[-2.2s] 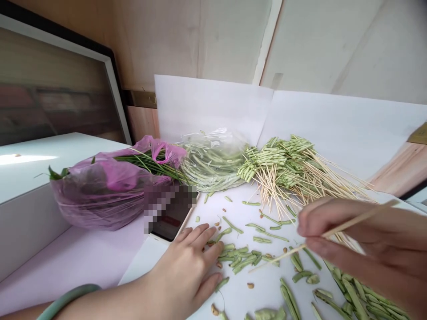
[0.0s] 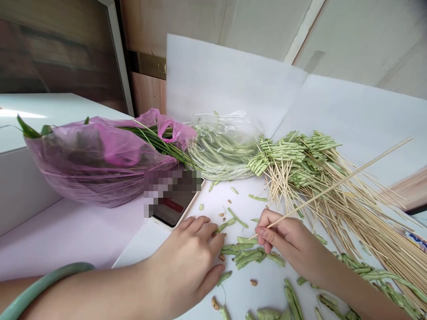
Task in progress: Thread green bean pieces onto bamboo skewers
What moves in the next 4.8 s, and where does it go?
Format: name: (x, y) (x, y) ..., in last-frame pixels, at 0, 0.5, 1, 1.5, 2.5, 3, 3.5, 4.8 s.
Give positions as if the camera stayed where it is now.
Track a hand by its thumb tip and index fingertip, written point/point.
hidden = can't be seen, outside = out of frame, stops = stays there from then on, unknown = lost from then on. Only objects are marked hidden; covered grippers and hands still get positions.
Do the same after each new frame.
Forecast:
bamboo skewer: (332, 188) (328, 192) (337, 198) (331, 206) (338, 205) (338, 203) (334, 202) (344, 208)
small bunch of green bean pieces: (247, 241) (243, 244) (242, 247) (239, 248) (251, 259) (249, 262) (249, 262) (255, 261)
left hand: (222, 262)/(219, 258) (222, 263)/(216, 262) (221, 264)/(215, 263) (220, 267)/(215, 264) outside/(255, 281) outside/(255, 281) outside/(257, 282) outside/(252, 283)
right hand: (256, 224)/(263, 243) (253, 229)/(260, 247) (255, 234)/(260, 251) (249, 239)/(258, 257) (262, 242)/(269, 262) (261, 245)/(270, 266) (260, 247)/(271, 265) (264, 248)/(272, 265)

